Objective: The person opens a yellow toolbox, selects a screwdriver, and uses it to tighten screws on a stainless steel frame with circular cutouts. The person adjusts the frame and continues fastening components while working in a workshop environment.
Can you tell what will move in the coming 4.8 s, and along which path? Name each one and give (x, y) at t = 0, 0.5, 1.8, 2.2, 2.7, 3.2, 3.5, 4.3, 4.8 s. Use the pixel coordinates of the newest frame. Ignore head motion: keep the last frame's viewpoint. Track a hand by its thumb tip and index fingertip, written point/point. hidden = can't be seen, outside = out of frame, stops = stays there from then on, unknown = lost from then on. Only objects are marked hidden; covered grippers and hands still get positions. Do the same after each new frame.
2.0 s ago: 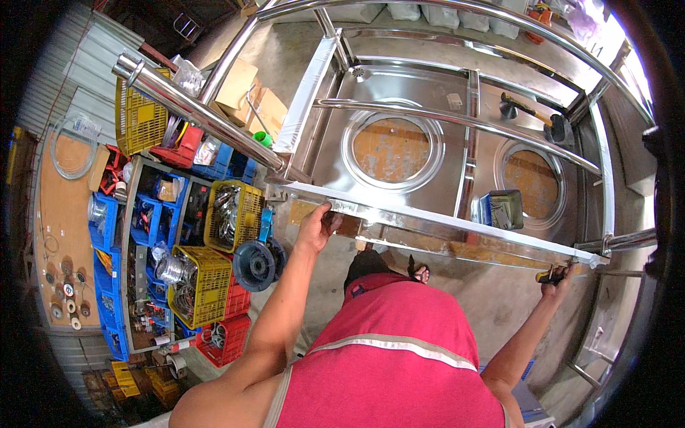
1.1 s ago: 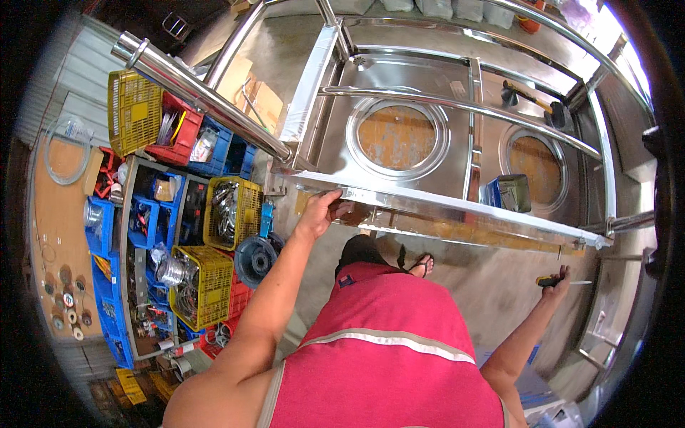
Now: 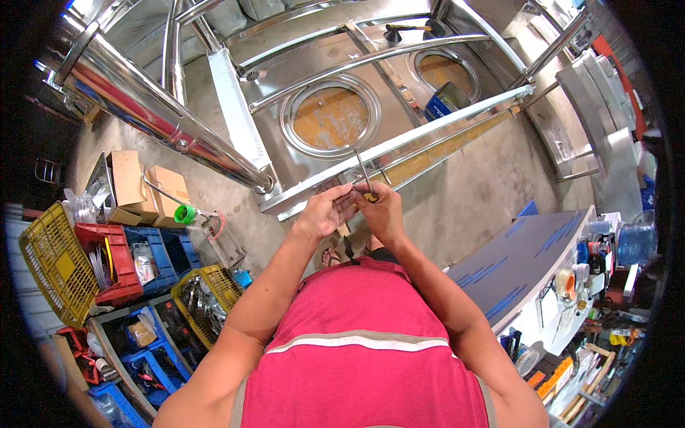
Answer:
black and yellow screwdriver: (369, 193) (392, 204) (379, 231) (380, 230) (377, 224) stops
right hand: (355, 195)/(356, 189) (389, 217)/(392, 193) (386, 244)/(388, 234) (386, 241)/(388, 232) (381, 234)/(384, 225) (382, 234)/(385, 226) (383, 233)/(385, 225) (381, 239)/(392, 229) (382, 235)/(389, 236)

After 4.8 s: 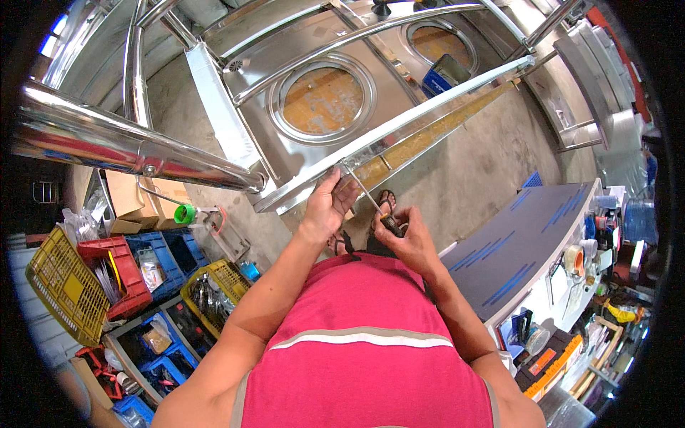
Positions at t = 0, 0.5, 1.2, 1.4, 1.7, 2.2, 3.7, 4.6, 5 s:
left hand: (335, 172)/(339, 172) (334, 171)/(337, 172) (331, 170)/(336, 171) (330, 169)/(335, 170) (330, 169)/(335, 170) (357, 192)/(369, 193) (373, 188)/(379, 197) (365, 182)/(366, 188) (368, 183)/(371, 190)
right hand: (387, 224)/(394, 223) (393, 223)/(396, 224) (389, 229)/(394, 227) (393, 228)/(390, 230) (399, 222)/(387, 229) (397, 224)/(387, 234) (410, 236)/(396, 243) (396, 239)/(398, 236) (404, 227)/(386, 234)

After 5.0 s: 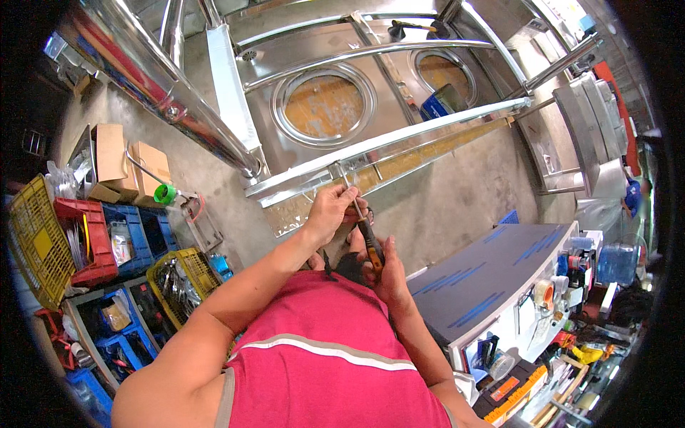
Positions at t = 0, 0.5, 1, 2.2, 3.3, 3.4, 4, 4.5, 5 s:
black and yellow screwdriver: (361, 219) (359, 217) (352, 215) (371, 231) (513, 145) stops
left hand: (359, 187)/(360, 196) (352, 187)/(351, 194) (342, 184)/(344, 191) (364, 196)/(366, 205) (508, 125)/(504, 123) (508, 127)/(503, 123) (509, 126)/(505, 124) (512, 123)/(509, 129) (512, 123)/(511, 130)
right hand: (385, 236)/(366, 241) (387, 236)/(368, 240) (380, 235)/(368, 234) (379, 253)/(374, 250) (519, 162)/(521, 157) (518, 163)/(519, 158) (518, 162)/(520, 157) (524, 163)/(529, 155) (524, 158)/(517, 160)

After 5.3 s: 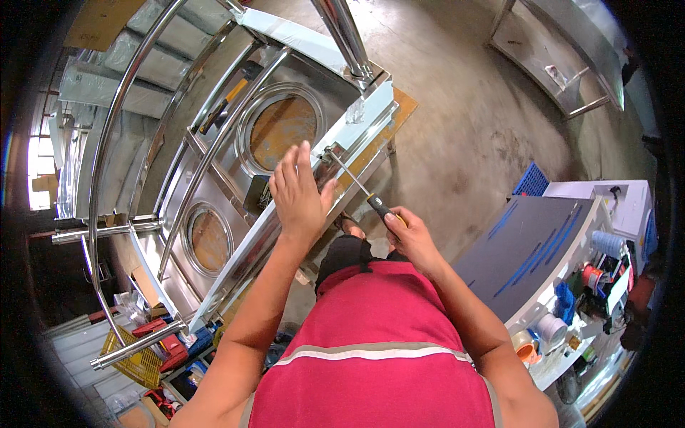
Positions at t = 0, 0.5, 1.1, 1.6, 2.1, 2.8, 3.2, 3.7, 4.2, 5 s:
black and yellow screwdriver: (370, 197) (367, 196) (372, 197) (374, 196) (375, 195) (418, 216) (367, 239) (363, 241) (365, 247) (375, 251)
left hand: (331, 176)/(306, 144) (342, 163)/(313, 145) (342, 164)/(316, 144) (341, 164)/(317, 145) (343, 164)/(317, 145) (224, 185)/(222, 184) (245, 189)/(245, 181) (278, 211)/(283, 208) (288, 211)/(288, 210) (287, 211)/(291, 210)
right hand: (386, 216)/(383, 220) (380, 227)/(392, 219) (392, 214)/(388, 214) (392, 214)/(391, 217) (388, 213)/(391, 220) (412, 240)/(416, 223) (350, 254)/(366, 243) (347, 252)/(360, 244) (351, 257)/(362, 250) (357, 260)/(369, 255)

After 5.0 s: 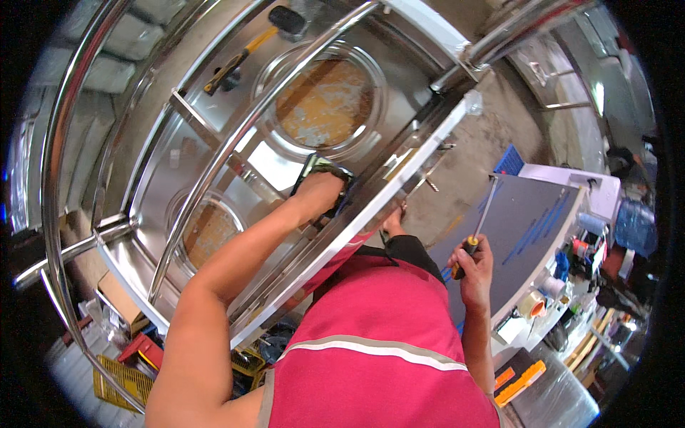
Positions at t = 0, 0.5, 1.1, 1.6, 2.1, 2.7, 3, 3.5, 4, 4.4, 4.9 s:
black and yellow screwdriver: (474, 239) (469, 252) (483, 234) (470, 226) (443, 212) (453, 203) (453, 197) (449, 191) (452, 189) (457, 187) (464, 187)
small metal screw: hidden hidden hidden (451, 179) (429, 169) (429, 161) (424, 157) (420, 140) stops
left hand: (328, 197)/(331, 194) (320, 197)/(318, 192) (415, 235)/(411, 235) (449, 180)/(449, 179) (425, 166)/(430, 167) (427, 155)/(430, 157) (424, 151)/(423, 154) (414, 142)/(425, 139) (418, 141)/(427, 137) (416, 142)/(425, 137) (413, 139)/(425, 131)
right hand: (458, 250)/(465, 243) (455, 262)/(462, 256) (484, 256)/(487, 239) (474, 246)/(480, 232) (449, 229)/(455, 217) (458, 221)/(467, 206) (459, 213)/(467, 200) (454, 215)/(462, 198) (455, 208)/(461, 191) (460, 208)/(465, 191) (468, 210)/(471, 193)

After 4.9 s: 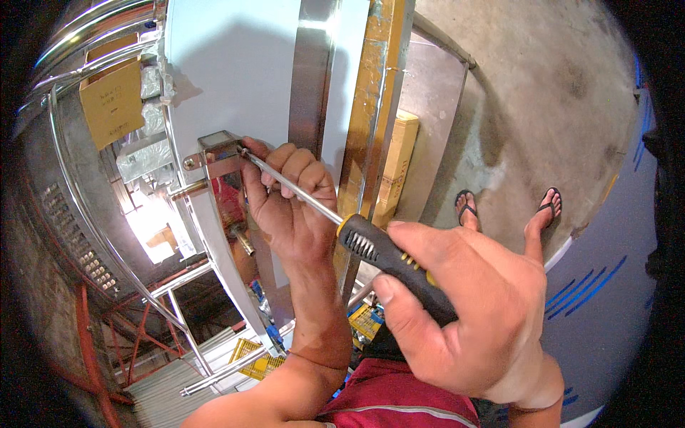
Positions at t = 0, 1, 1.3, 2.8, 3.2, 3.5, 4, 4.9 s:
black and yellow screwdriver: (342, 224) (302, 249) (294, 251) (247, 268) (260, 246) (386, 207) (428, 119) (423, 130)
small metal screw: (242, 151) (259, 156) hidden hidden hidden (272, 111) (269, 122) (274, 128)
left hand: (239, 160)/(239, 138) (251, 164)/(260, 150) (372, 149)/(371, 149) (354, 128)/(355, 125) (334, 130)/(342, 123) (268, 119)/(278, 101) (267, 133)/(278, 110) (269, 138)/(279, 120)
right hand: (391, 286)/(395, 233) (349, 306)/(357, 260) (336, 301)/(353, 261) (314, 282)/(242, 324) (356, 253)/(305, 246) (506, 216)/(486, 256) (493, 150)/(484, 142) (480, 155)/(475, 143)

